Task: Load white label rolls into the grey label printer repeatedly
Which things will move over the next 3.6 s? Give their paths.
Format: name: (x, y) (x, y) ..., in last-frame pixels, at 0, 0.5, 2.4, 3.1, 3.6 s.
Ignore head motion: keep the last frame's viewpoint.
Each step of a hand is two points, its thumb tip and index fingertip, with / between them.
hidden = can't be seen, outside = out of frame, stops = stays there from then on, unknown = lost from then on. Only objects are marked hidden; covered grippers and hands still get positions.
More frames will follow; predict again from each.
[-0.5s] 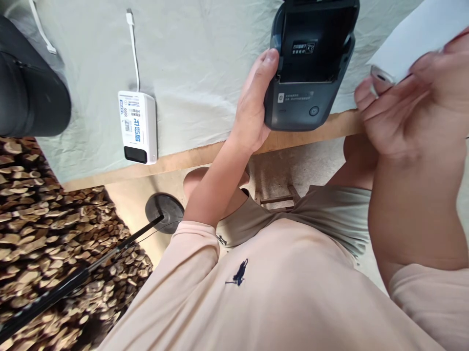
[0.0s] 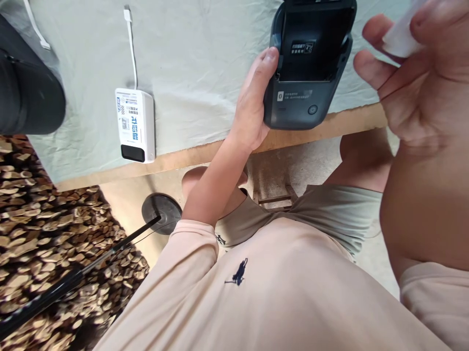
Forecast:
white label roll: hidden (344, 15) (307, 75) (295, 120) (306, 114)

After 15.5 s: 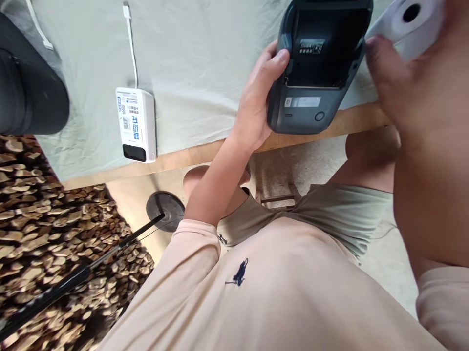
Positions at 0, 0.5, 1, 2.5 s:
grey label printer: (315, 73) (315, 76) (307, 80) (308, 64)
white label roll: hidden hidden (344, 39) (313, 84)
left hand: (285, 56)/(308, 6) (284, 55)/(307, 19) (288, 60)/(311, 33) (267, 73)/(286, 33)

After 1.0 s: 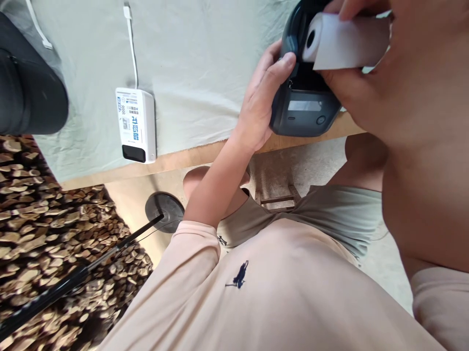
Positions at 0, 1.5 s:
grey label printer: (308, 82) (309, 66)
white label roll: (344, 41) (313, 85)
left hand: (289, 61)/(312, 35) (268, 74)/(287, 35)
right hand: (367, 37)/(343, 9) (377, 32)/(354, 9)

